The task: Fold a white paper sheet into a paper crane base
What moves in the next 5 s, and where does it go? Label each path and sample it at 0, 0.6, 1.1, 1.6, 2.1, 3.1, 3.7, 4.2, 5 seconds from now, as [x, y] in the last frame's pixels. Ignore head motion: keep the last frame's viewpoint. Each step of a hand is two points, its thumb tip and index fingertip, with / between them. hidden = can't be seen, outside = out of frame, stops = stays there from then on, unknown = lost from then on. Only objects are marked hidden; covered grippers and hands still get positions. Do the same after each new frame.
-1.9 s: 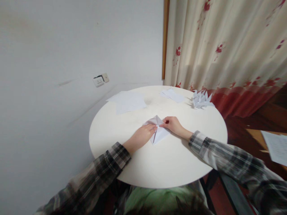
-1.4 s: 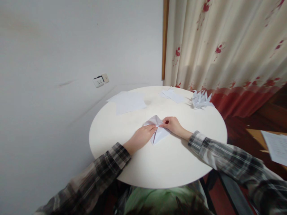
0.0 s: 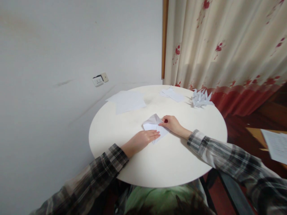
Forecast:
left hand: [153, 138]/[161, 137] [157, 134]/[160, 130] [156, 134]/[160, 130] [156, 135]/[159, 131] [155, 135]/[159, 131] [155, 143]/[160, 140] [156, 147]/[160, 142] [157, 148]/[162, 144] [157, 122]/[157, 120]

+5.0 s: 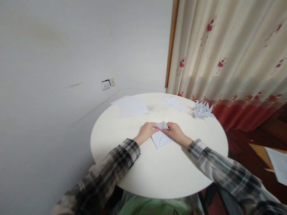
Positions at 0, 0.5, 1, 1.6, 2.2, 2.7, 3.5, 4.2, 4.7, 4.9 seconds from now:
partly folded white origami paper: [161, 134] [161, 134] [161, 132] [163, 130] [164, 130] [165, 129] [167, 126] stops
left hand: [160, 129]/[160, 127] [158, 128]/[160, 127] [156, 128]/[154, 125] [159, 132]/[157, 129] [159, 133]/[155, 132] [160, 134]/[158, 131] stops
right hand: [162, 131]/[165, 131] [163, 130]/[164, 129] [164, 128]/[166, 129] [166, 128]/[167, 128] [169, 127]/[169, 128] [171, 123]/[174, 111] [163, 129]/[159, 128] [161, 128]/[163, 131] stops

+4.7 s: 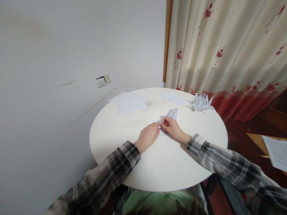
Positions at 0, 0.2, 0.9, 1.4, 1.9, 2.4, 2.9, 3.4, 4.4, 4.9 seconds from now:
left hand: [158, 129]/[159, 128] [157, 129]/[158, 128] [160, 136]/[164, 129] [161, 134]/[164, 128] [161, 134]/[163, 128] [159, 133]/[160, 132] [159, 134]/[160, 135] [163, 142]/[165, 131] [163, 148]/[168, 136] [163, 148]/[168, 137]
right hand: [161, 125]/[162, 126] [161, 125]/[162, 125] [164, 126]/[165, 125] [164, 126]/[167, 122] [165, 125]/[166, 122] [165, 124]/[166, 122] [165, 124]/[166, 122] [165, 125]/[166, 126] [165, 130]/[167, 131] [165, 130]/[167, 131]

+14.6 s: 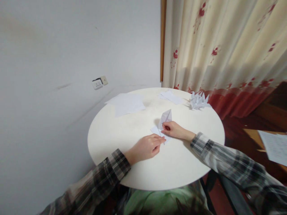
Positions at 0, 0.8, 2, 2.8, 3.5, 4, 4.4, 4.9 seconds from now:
left hand: [159, 145]/[167, 142] [157, 140]/[163, 137] [159, 148]/[166, 147] [161, 147]/[167, 141] [161, 146]/[166, 137] stops

